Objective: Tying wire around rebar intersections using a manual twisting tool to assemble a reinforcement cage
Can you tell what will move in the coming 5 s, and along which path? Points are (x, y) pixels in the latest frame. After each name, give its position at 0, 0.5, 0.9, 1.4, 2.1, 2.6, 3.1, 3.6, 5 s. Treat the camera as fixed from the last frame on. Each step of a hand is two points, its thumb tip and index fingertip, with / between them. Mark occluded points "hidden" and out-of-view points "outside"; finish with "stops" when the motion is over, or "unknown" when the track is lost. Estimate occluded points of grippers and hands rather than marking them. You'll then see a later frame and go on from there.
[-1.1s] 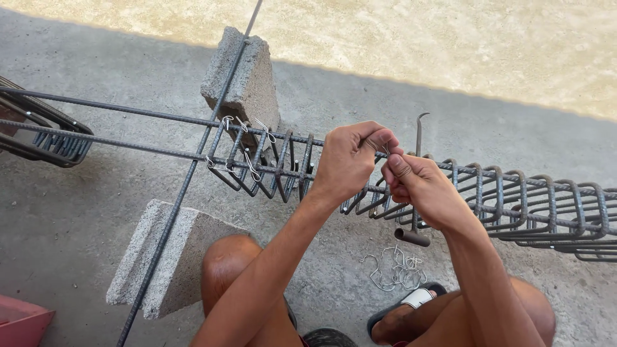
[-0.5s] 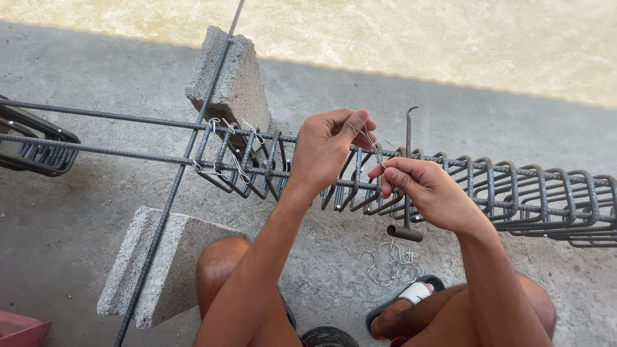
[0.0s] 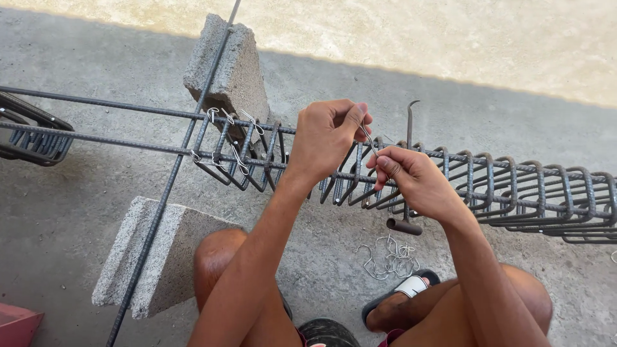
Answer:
folded silver tie wire: (370, 141) (391, 106) (386, 147) (365, 140) (358, 149) (317, 168) (318, 169) (303, 148) hidden
left hand: (361, 106)/(368, 128) (364, 82)/(375, 93) (367, 114)/(373, 126) (278, 98)/(274, 104) (252, 108)/(250, 113) (297, 127)/(286, 153) (302, 153)/(304, 167) (279, 100)/(284, 108) (276, 132)/(279, 137)
right hand: (379, 157)/(367, 171) (417, 126)/(405, 132) (404, 174)/(392, 172) (379, 178)/(373, 166) (371, 184)/(371, 169) (338, 200)/(329, 183) (330, 186)/(324, 182) (317, 167)/(326, 173) (298, 164)/(300, 155)

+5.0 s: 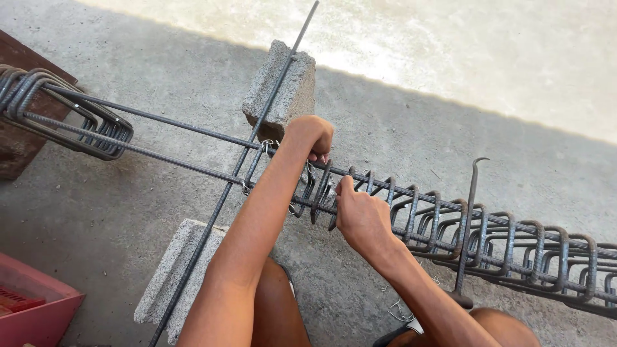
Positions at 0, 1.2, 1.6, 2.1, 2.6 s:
left hand: (319, 159)/(320, 163) (327, 141)/(332, 134) (329, 140)/(336, 136) (332, 172)/(334, 159) (342, 169)/(338, 164)
right hand: (341, 201)/(343, 191) (340, 185)/(344, 166) (344, 173)/(350, 155) (340, 162)/(352, 145) (346, 159)/(353, 145)

